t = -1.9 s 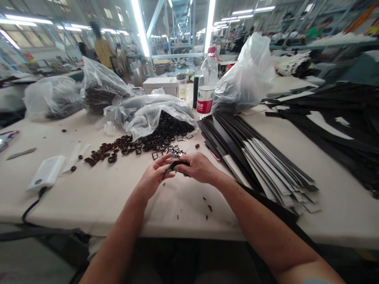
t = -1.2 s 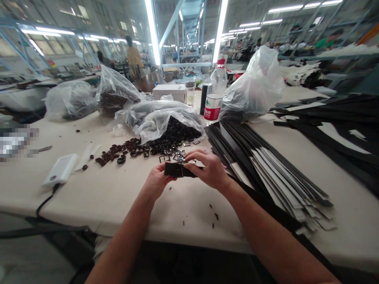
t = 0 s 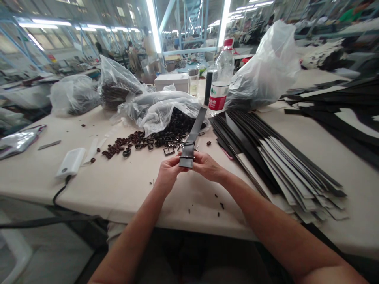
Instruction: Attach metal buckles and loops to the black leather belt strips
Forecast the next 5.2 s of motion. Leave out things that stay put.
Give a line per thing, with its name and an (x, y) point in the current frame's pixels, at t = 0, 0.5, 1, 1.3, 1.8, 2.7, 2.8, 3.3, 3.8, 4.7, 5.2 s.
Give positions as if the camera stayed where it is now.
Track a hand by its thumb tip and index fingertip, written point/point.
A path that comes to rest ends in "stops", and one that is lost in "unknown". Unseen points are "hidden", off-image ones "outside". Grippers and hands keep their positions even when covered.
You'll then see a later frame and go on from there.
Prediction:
black leather belt strip: (193, 137) (187, 133) (196, 131) (193, 130) (191, 131) (179, 138) (179, 138) (178, 141) (178, 141) (171, 143) (194, 129)
metal buckle: (187, 157) (190, 152) (200, 142) (195, 142) (191, 143) (184, 153) (184, 154) (182, 155) (184, 154) (188, 161) hidden
small black belt loop: hidden hidden hidden (168, 141) (176, 148) (181, 157) (181, 157) (181, 161) (186, 157) hidden hidden
left hand: (190, 163)/(189, 161) (194, 164)/(193, 169) (159, 141)/(158, 143) (168, 142)/(170, 140) (177, 148)/(174, 148) (181, 159)/(179, 153) (182, 160)/(179, 153) (186, 166)/(185, 165) (170, 149)/(176, 153) (184, 157)/(189, 156) unknown
right hand: (183, 166)/(178, 160) (187, 154)/(180, 159) (196, 144)/(194, 151) (191, 149)/(191, 155) (188, 152)/(190, 160) (183, 162)/(185, 170) (182, 164)/(184, 170) (181, 171)/(180, 170) (182, 161)/(184, 168) (178, 164)/(184, 172) (208, 159)/(209, 153)

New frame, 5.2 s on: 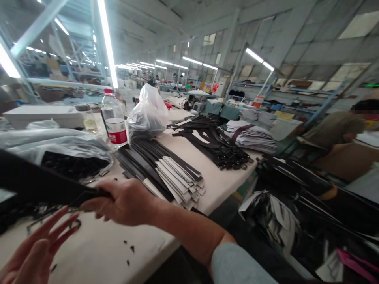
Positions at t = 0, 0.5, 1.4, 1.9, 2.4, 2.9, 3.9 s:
black leather belt strip: (44, 186) (211, 135) hidden hidden hidden hidden hidden
black leather belt strip: hidden hidden (164, 147) (155, 139) (113, 197) (135, 184) (154, 181)
right hand: (76, 214)/(85, 202) (215, 139)/(215, 144) (174, 154)/(175, 157) (172, 144)/(167, 141) (144, 175)/(139, 177) (78, 229)/(75, 218) (95, 203)/(102, 201)

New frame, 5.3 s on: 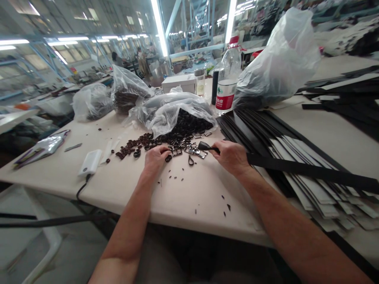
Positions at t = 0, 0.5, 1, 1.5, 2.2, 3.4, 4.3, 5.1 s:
black leather belt strip: (281, 165) (269, 166) (259, 164) (255, 162) (260, 165) (278, 169) (278, 173) (276, 179)
metal buckle: (176, 152) (176, 152) (176, 152) (176, 152) (176, 152) (178, 152) (192, 151) (193, 156)
small black belt loop: (168, 159) (177, 155) (183, 157) (186, 161) (195, 164) hidden hidden hidden
left hand: (170, 152)/(170, 151) (180, 153)/(178, 146) (187, 154)/(185, 152) (187, 152)/(188, 153) (196, 163)/(194, 165) (176, 155)/(177, 156) (192, 152)/(188, 153) (194, 155)/(190, 154)
right hand: (211, 150)/(214, 150) (203, 153)/(206, 154) (196, 160)/(199, 160) (196, 163)/(199, 163) (193, 171)/(191, 156) (203, 155)/(205, 153) (207, 152)/(205, 152) (207, 159)/(204, 159)

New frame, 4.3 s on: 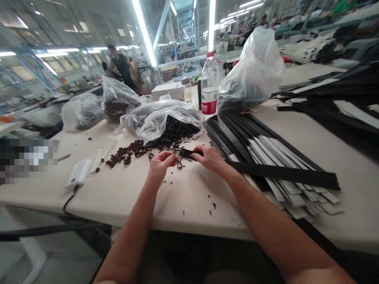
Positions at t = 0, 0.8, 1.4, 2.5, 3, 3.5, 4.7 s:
black leather belt strip: (255, 169) (250, 174) (250, 176) (246, 178) (184, 166) (188, 164) (184, 167)
metal buckle: (178, 154) (178, 159) (178, 161) (183, 166) (187, 164) (181, 159) (180, 166)
left hand: (177, 155)/(175, 156) (178, 158)/(176, 158) (177, 157)/(175, 157) (185, 166)/(183, 160) (184, 163)/(187, 158) (182, 164)/(183, 160) (176, 163)/(178, 163)
right hand: (193, 154)/(192, 155) (191, 160)/(188, 161) (190, 164)/(189, 164) (186, 174)/(187, 175) unknown

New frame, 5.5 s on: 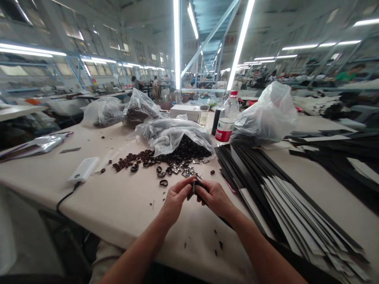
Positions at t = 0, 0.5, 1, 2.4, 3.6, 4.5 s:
black leather belt strip: (198, 185) (202, 187) (202, 163) (194, 161) (192, 167) (185, 169)
metal buckle: (194, 187) (192, 185) (188, 181) (196, 179) (196, 181) (189, 183)
small black belt loop: (163, 183) (163, 183) (163, 183) (163, 183) (180, 183) (184, 184)
left hand: (187, 184)/(192, 176) (191, 186)/(189, 186) (188, 186)/(183, 183) (201, 193)/(200, 196) (183, 188)/(177, 185) (182, 182)/(185, 179)
right hand: (193, 187)/(193, 194) (197, 186)/(202, 191) (198, 177)/(192, 187) (195, 181)/(190, 185) (192, 183)/(194, 186) (187, 190)/(188, 191)

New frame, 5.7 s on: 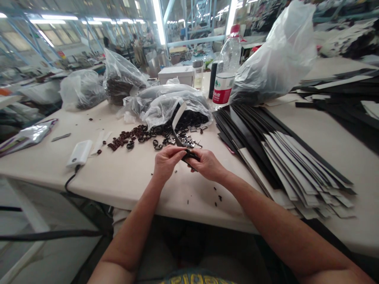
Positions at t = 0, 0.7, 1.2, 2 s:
left hand: (185, 152)/(185, 149) (182, 153)/(181, 151) (183, 152)/(178, 151) (187, 154)/(186, 150)

